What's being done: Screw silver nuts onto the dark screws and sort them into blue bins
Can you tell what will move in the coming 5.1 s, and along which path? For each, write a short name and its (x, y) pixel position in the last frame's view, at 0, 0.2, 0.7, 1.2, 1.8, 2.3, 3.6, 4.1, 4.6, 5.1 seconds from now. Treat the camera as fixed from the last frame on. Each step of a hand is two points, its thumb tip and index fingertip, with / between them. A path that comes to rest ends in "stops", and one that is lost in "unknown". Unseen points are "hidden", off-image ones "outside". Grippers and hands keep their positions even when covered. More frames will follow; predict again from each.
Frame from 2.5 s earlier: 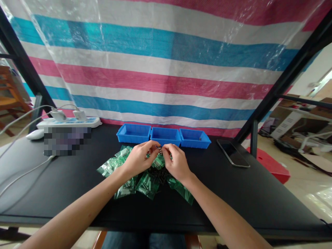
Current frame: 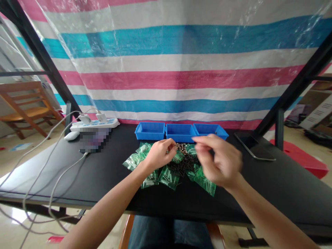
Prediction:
left hand: (174, 148)/(176, 149) (173, 147)/(175, 149) (177, 146)/(175, 152) (178, 148)/(178, 152) (178, 150)/(179, 149) (178, 151)/(178, 149) (177, 150)/(177, 151) (179, 150)/(179, 150) (144, 130)/(142, 129) (96, 144)/(74, 145)
right hand: (185, 144)/(181, 138) (179, 147)/(174, 145) (186, 144)/(184, 146) (196, 139)/(194, 139) (182, 146)/(181, 149) (181, 148)/(180, 150) (182, 150)/(180, 149) (183, 148)/(180, 150) (184, 148)/(183, 151) (185, 148)/(183, 152)

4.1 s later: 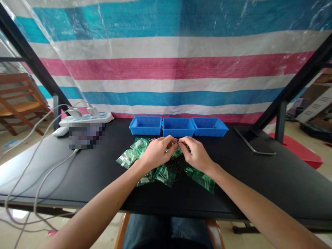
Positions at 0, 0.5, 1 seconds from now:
smartphone with charging cable: (87, 136) (87, 136) (80, 138)
left hand: (176, 145)/(176, 145) (138, 124)/(137, 123) (87, 140)/(63, 141)

